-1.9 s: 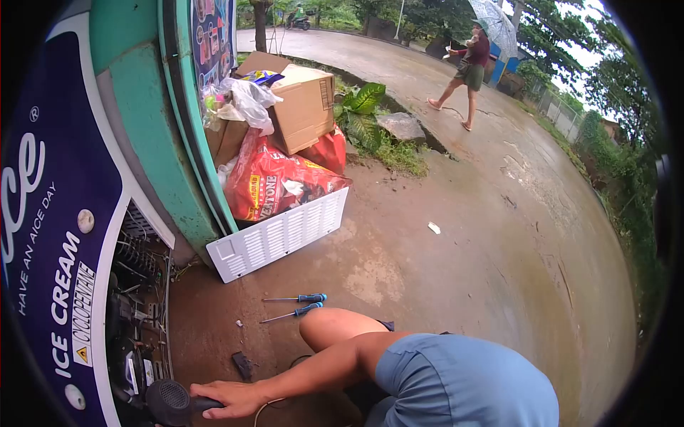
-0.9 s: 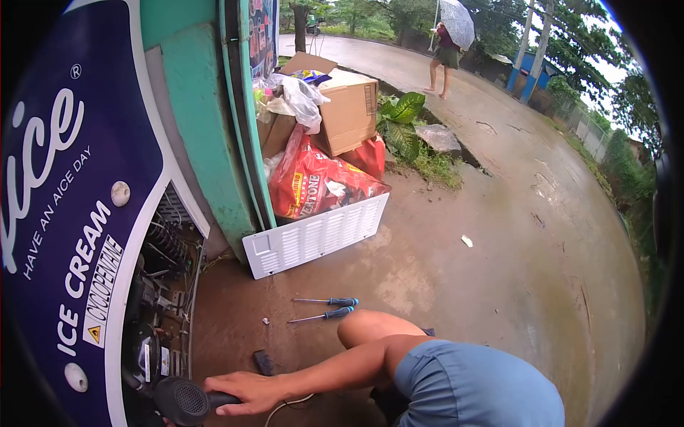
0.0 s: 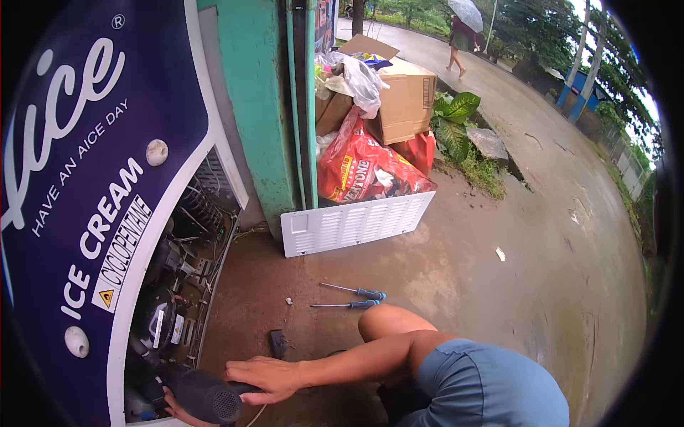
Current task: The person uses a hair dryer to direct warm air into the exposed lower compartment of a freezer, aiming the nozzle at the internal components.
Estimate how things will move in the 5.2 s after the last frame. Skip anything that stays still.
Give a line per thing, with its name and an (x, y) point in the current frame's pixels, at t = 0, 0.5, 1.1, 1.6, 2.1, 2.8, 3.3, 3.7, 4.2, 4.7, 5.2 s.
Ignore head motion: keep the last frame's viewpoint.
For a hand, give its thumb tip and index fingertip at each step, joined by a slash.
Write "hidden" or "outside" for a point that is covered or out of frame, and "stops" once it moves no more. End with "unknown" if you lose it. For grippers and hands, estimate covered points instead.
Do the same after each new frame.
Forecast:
black hair dryer: (203, 395) (174, 398) (197, 373) (194, 367) (202, 391) (230, 405) (230, 406) (229, 399) (235, 404) (228, 396) (168, 383)
left hand: (165, 388)/(165, 382) (159, 381)/(155, 374) (166, 392)/(159, 388) (175, 395)/(171, 392) (178, 413)/(191, 385) (191, 411)/(195, 390) (190, 410)/(194, 390) (190, 404)/(194, 384) (194, 409)/(198, 387) (186, 418)/(188, 397) (167, 388)/(162, 386)
right hand: (243, 400)/(229, 382) (222, 411)/(210, 390) (229, 395)/(213, 376) (227, 386)/(220, 373) (237, 400)/(221, 382) outside unknown

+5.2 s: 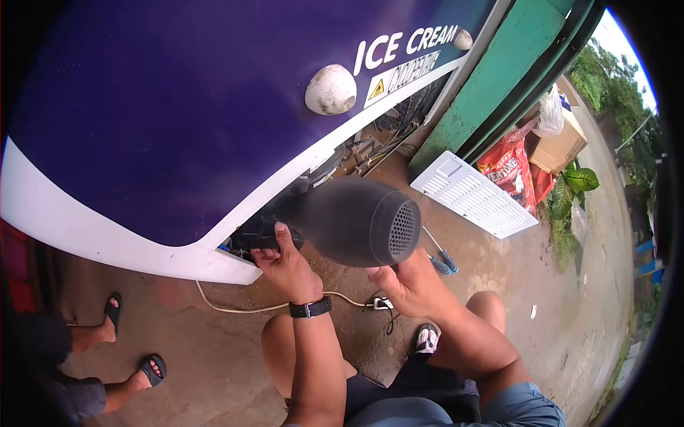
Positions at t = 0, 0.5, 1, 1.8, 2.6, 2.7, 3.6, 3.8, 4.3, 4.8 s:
black hair dryer: (353, 221) (373, 211) (374, 226) (374, 222) (374, 218) (372, 222) (359, 236) (362, 234) (335, 263) (365, 224)
left hand: (278, 229)/(264, 224) (282, 230)/(259, 220) (272, 235)/(253, 222) (270, 231)/(256, 221) (269, 231)/(257, 223) (268, 232)/(252, 221) (267, 232)/(253, 218) (268, 232)/(254, 219) (275, 237)/(261, 225) (311, 255)/(340, 231)
right hand: (371, 267)/(374, 228) (379, 260)/(379, 232) (380, 272)/(375, 259) (384, 257)/(372, 242) (372, 264)/(366, 260) (369, 266)/(363, 255) (371, 279)/(361, 264) (367, 279)/(359, 267) (359, 291)/(350, 260) (373, 273)/(364, 247)

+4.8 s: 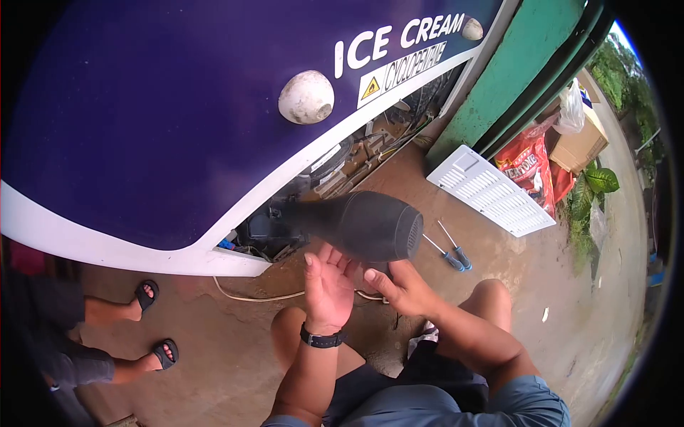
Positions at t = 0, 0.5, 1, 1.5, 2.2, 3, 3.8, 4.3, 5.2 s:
black hair dryer: (366, 224) (380, 210) (355, 229) (349, 230) (341, 230) (362, 222) (361, 205) (361, 226) (354, 227)
left hand: (308, 255)/(340, 231) (326, 227)/(359, 209) (297, 236)/(332, 210) (291, 240)/(324, 208) (298, 242)/(321, 219) (311, 263)/(300, 247) (282, 226)/(274, 221) (270, 230)/(260, 219) (271, 221)/(260, 213)
right hand: (370, 275)/(364, 247) (393, 293)/(401, 252) (454, 405)/(460, 404) (465, 412)/(468, 412) outside/(361, 423) (373, 269)/(372, 247) (375, 262)/(371, 225) (372, 274)/(370, 236) (363, 274)/(359, 254)

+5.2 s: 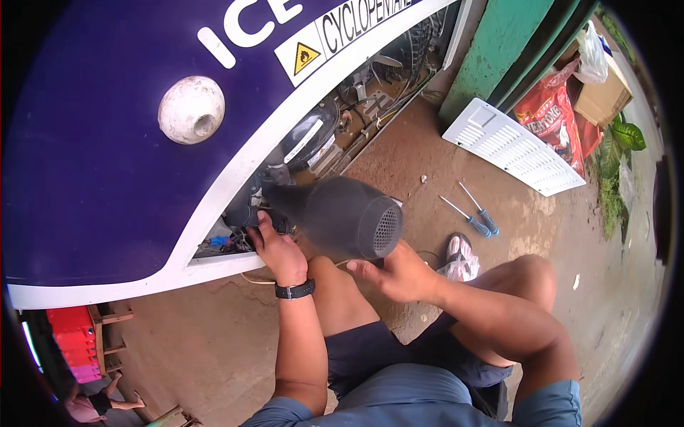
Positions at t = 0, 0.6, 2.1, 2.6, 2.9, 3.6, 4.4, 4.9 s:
black hair dryer: (342, 215) (333, 212) (318, 221) (314, 218) (321, 212) (306, 222) (332, 200) (324, 205)
black plastic electrical box: (256, 218) (252, 218) (254, 234) (254, 234) (254, 234) (254, 234) (254, 234) (256, 227)
left hand: (259, 215)/(253, 205) (267, 224)/(260, 215) (263, 250)/(314, 202) (268, 247)/(312, 208) (275, 236)/(320, 195) (260, 254)/(308, 209) (299, 248)/(308, 233) (273, 222)/(279, 223)
right hand: (356, 267)/(351, 243) (347, 272)/(343, 237) (371, 284)/(379, 240) unknown

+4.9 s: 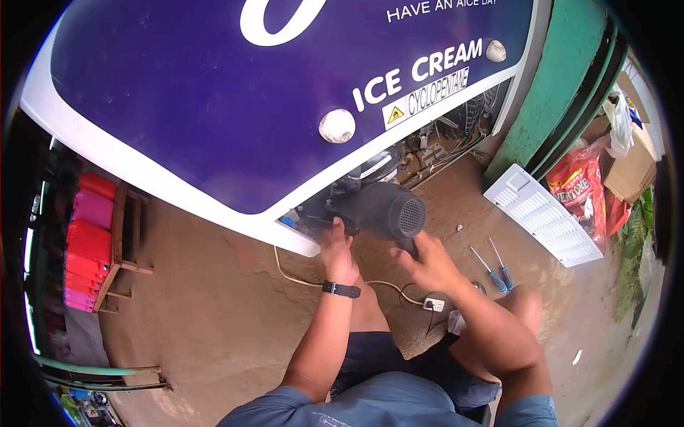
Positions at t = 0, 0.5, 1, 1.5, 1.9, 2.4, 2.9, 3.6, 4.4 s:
black hair dryer: (383, 209) (388, 217) (399, 220) (394, 218) (391, 218) (391, 216) (395, 220) (395, 220) (386, 220)
left hand: (336, 219)/(340, 223) (337, 218)/(333, 218) stops
right hand: (399, 252)/(398, 221) (395, 257)/(399, 229) (395, 261)/(403, 234) (390, 260)/(398, 229) (380, 262)/(387, 242) (379, 257)/(384, 240) (386, 262)/(392, 242) (387, 262)/(392, 246) (388, 262)/(395, 232)

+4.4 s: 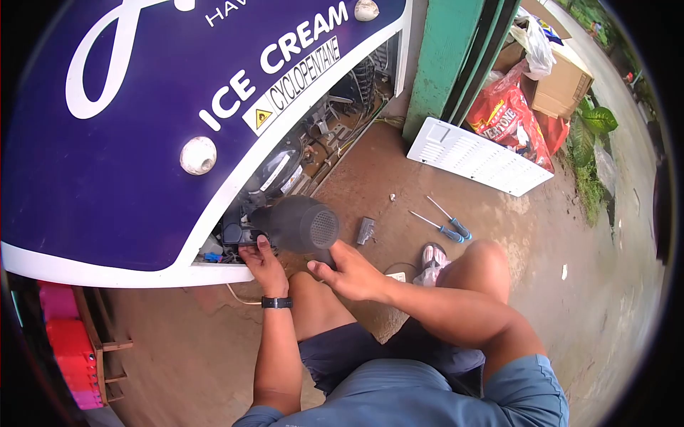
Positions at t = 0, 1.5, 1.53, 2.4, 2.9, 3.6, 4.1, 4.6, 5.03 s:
black hair dryer: (297, 224) (303, 239) (304, 239) (316, 243) (308, 237) (304, 236) (301, 235) (318, 238) (319, 257)
teal keypad mobile phone: hidden hidden hidden (452, 368) (413, 184) (411, 133) (409, 143) (642, 269) hidden
left hand: (260, 238)/(250, 234) (263, 259)/(296, 223) (263, 259)/(296, 223) (272, 262)/(306, 226) (265, 256)/(287, 220) (268, 257)/(290, 223) (264, 258)/(290, 222) (290, 270)/(318, 231) (358, 292)/(351, 269)
right hand: (315, 266)/(312, 233) (435, 374)/(441, 367) (435, 372)/(441, 365) (449, 375)/(451, 357) (407, 205)/(415, 172) (404, 159)/(414, 121) (404, 166)/(413, 130) (597, 315)/(657, 198) unknown

